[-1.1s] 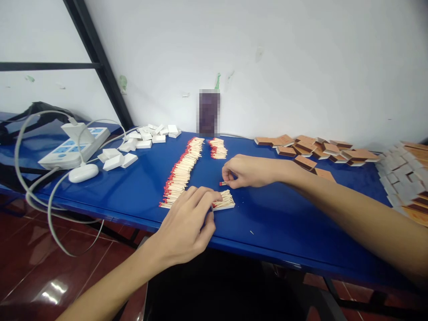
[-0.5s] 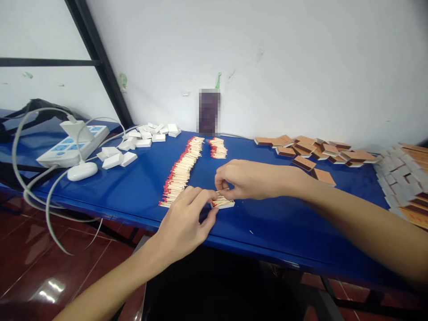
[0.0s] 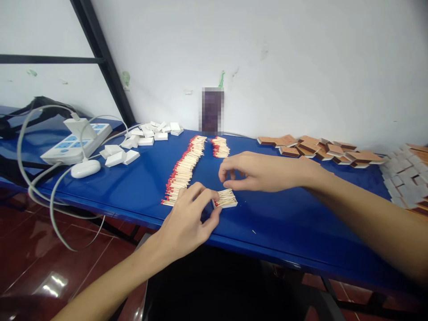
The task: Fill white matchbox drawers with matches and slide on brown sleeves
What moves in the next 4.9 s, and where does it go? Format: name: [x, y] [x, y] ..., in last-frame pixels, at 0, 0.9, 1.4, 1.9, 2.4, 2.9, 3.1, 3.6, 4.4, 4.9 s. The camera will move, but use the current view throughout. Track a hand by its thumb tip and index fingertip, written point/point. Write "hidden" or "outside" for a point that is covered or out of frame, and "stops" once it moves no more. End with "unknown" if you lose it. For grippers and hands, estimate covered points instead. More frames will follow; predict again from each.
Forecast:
white matchbox drawer: [225, 202] [224, 203] [225, 205] [226, 207] stops
bunch of red-tipped matches: [225, 198] [224, 200] [225, 201] [228, 205] stops
left hand: [214, 205]/[219, 203] [217, 207]/[226, 200] [213, 209]/[231, 206] [215, 210]/[233, 204] [216, 211]/[232, 205] [215, 216]/[231, 202] [221, 210]/[231, 204] [227, 208]/[231, 210] [224, 215]/[231, 201] [224, 214]/[231, 203]
right hand: [227, 186]/[226, 188] [230, 210]/[223, 195] [238, 196]/[230, 199] [235, 199]/[230, 202] [236, 202]/[234, 205] [234, 202]/[232, 202] [234, 203]/[231, 204] [239, 207]/[227, 208] [234, 216]/[228, 199] [240, 199]/[235, 202]

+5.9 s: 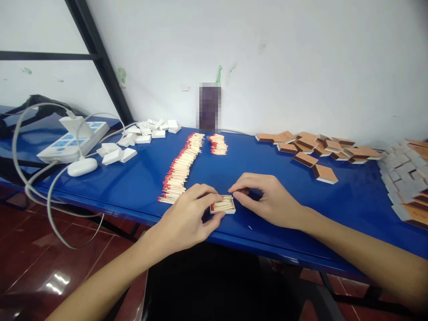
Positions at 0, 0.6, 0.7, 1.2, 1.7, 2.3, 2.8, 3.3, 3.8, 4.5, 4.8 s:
left hand: [221, 211]/[227, 202] [223, 215]/[232, 206] [223, 215]/[230, 205] [223, 214]/[227, 211] [226, 215]/[229, 209] [227, 216]/[229, 209] [228, 219]/[231, 215] [229, 218]/[230, 208] [227, 219]/[229, 210] stops
right hand: [234, 194]/[229, 197] [231, 197]/[233, 202] [233, 196]/[233, 202] [232, 207]/[231, 202] [230, 209]/[231, 203] [230, 204]/[233, 205] [230, 209]/[234, 206] [230, 206]/[234, 206] [231, 206]/[235, 207] [230, 204]/[235, 209] [229, 208]/[235, 209]

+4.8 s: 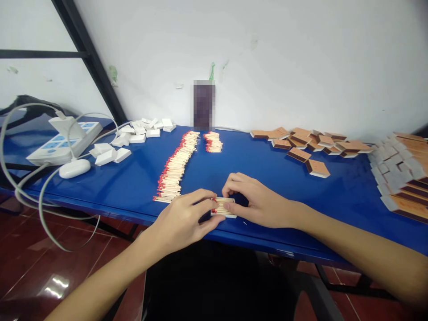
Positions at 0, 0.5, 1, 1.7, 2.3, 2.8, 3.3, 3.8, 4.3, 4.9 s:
brown matchbox sleeve: [318, 169] [318, 169] [318, 169] [242, 204] [228, 210] [250, 208] outside hidden hidden hidden
left hand: [221, 216]/[221, 209] [221, 215]/[223, 200] [218, 212]/[220, 208] [219, 209]/[218, 200] [224, 222]/[225, 208] [217, 217]/[222, 213] [216, 214]/[224, 218] [179, 169]/[180, 170] unknown
right hand: [223, 205]/[230, 206] [255, 163]/[256, 164] [306, 169]/[326, 168] [247, 217]/[241, 197] [233, 223]/[232, 207] [255, 220]/[249, 204] outside/[425, 207] [369, 194]/[361, 187] [291, 155]/[293, 152] [230, 157]/[226, 153]

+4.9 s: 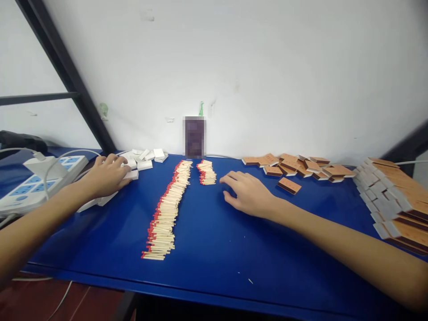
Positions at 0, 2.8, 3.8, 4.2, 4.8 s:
small pile of red-tipped matches: [207, 172] [206, 180] [207, 182] stops
left hand: [132, 178]/[129, 173] outside [236, 284]/[241, 256] stops
right hand: [227, 190]/[222, 186] [210, 190]/[206, 193] [210, 188]/[207, 190] [209, 197]/[207, 201] [211, 193]/[209, 196]

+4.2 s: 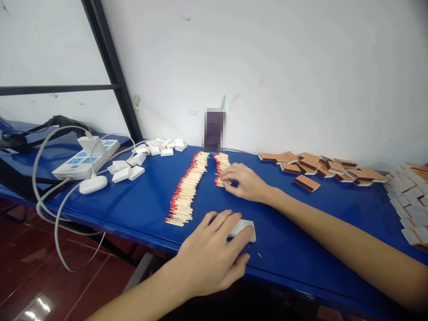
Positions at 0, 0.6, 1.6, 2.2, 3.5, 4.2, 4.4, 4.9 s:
left hand: [247, 255]/[252, 232] [246, 254]/[251, 232] [246, 254]/[251, 234] [245, 254]/[250, 233] [247, 255]/[250, 235] [247, 256]/[248, 237] stops
right hand: [223, 182]/[221, 186] [226, 178]/[224, 181] [227, 174]/[221, 176] [234, 170]/[228, 168] [223, 169]/[230, 173] [223, 169]/[226, 174] [223, 169]/[221, 172] [219, 175]/[220, 178]

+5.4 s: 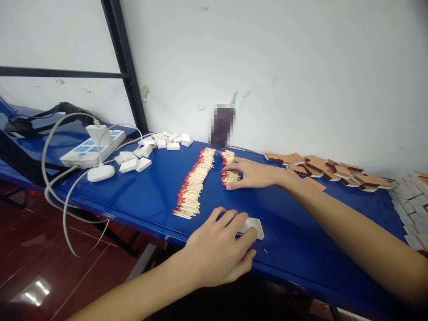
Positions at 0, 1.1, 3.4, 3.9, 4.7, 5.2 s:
small pile of red-tipped matches: [230, 170] [230, 170] [234, 173] [233, 172] [235, 178] [229, 169]
left hand: [253, 251]/[251, 234] [253, 250]/[251, 234] [237, 153]/[232, 152] [234, 152]/[230, 151] [246, 154]/[250, 148] [264, 265]/[268, 258]
right hand: [226, 189]/[222, 172] [230, 185]/[224, 164] [242, 155]/[232, 157] [242, 154]/[232, 156] [238, 164]/[232, 152] [229, 185]/[225, 168]

